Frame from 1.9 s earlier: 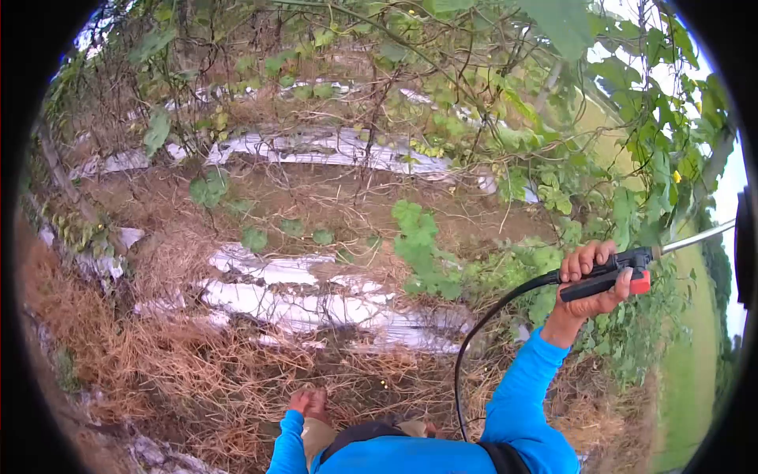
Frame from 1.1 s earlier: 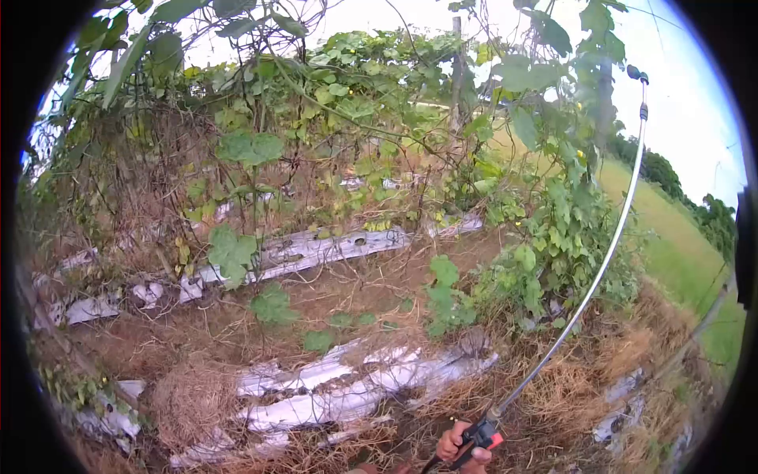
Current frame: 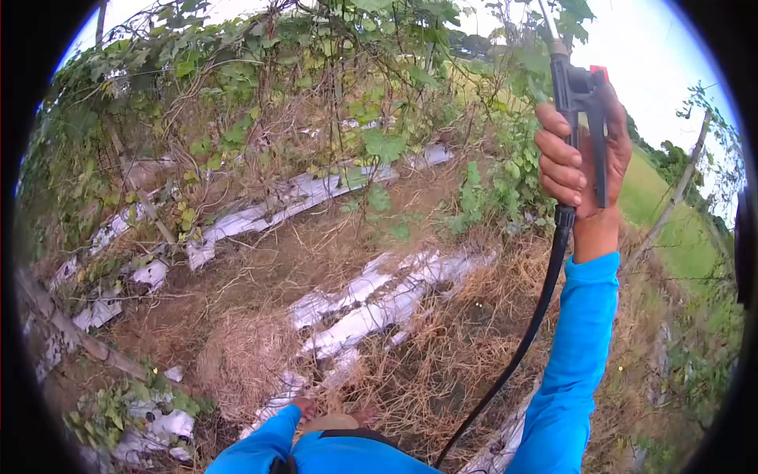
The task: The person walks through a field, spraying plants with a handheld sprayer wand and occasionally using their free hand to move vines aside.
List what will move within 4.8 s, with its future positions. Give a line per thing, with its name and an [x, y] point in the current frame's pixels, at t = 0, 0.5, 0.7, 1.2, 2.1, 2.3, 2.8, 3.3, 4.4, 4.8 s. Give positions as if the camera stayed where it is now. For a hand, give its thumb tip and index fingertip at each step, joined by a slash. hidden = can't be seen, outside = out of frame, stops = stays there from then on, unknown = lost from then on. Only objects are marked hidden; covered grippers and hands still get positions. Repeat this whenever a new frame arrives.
sprayer wand with black and red handle: [560, 59] [596, 393] [533, 455] outside hidden hidden hidden hidden hidden hidden
left hand: [314, 404]/[316, 408] [270, 433]/[270, 434] [275, 429]/[270, 425] [304, 440]/[306, 438] [207, 466]/[206, 468] outside outside [128, 468]/[132, 470] unknown
right hand: [607, 96]/[574, 133] [592, 440]/[554, 439] outside outside unknown

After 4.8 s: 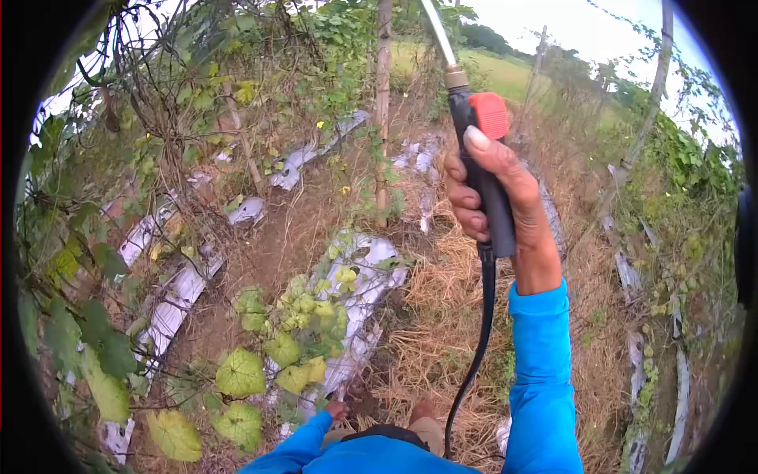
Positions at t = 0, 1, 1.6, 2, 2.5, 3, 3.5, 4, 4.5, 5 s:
sprayer wand with black and red handle: [457, 87] outside hidden hidden hidden hidden hidden hidden hidden hidden
left hand: [346, 402]/[349, 408] outside outside outside outside unknown
right hand: [480, 130]/[468, 176] outside unknown

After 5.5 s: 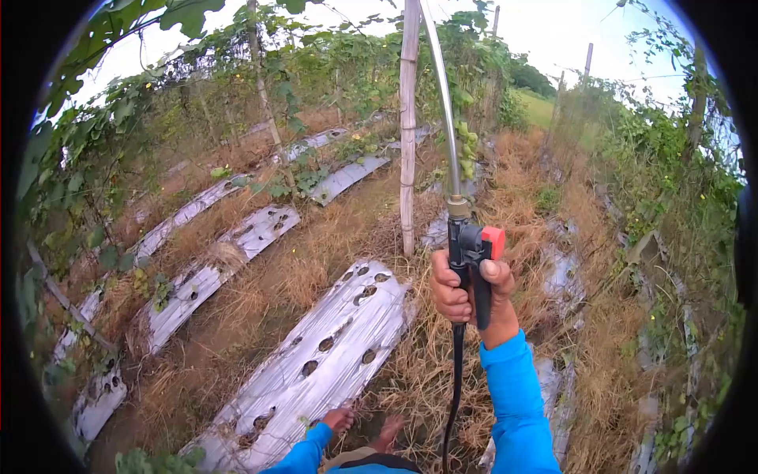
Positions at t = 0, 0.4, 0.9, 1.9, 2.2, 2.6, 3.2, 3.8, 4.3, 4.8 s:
sprayer wand with black and red handle: [458, 214] [384, 145] [100, 85] hidden hidden hidden hidden hidden hidden hidden
left hand: [349, 409]/[352, 415] [318, 439]/[322, 446] [280, 461]/[287, 467] outside outside outside unknown
right hand: [495, 260]/[463, 277] [439, 204]/[426, 269] [89, 155]/[161, 179] unknown

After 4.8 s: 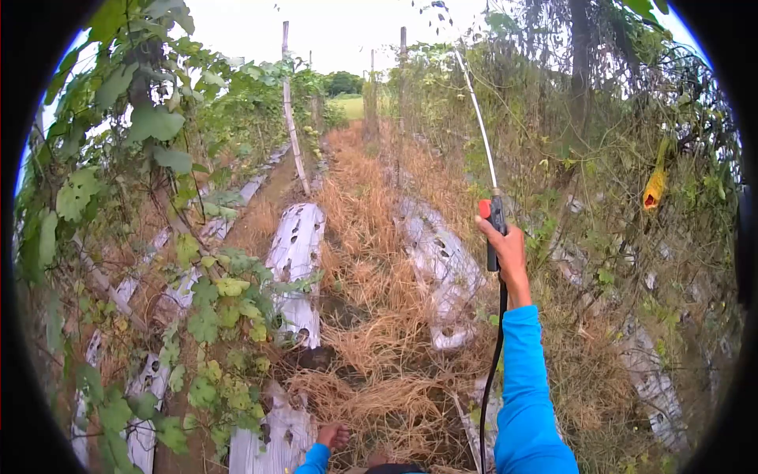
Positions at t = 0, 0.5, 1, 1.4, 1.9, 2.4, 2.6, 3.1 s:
sprayer wand with black and red handle: [496, 197] [523, 390] hidden hidden hidden hidden hidden hidden
left hand: [339, 423]/[344, 429] outside outside outside unknown
right hand: [481, 222]/[491, 237] [531, 427]/[515, 424] unknown

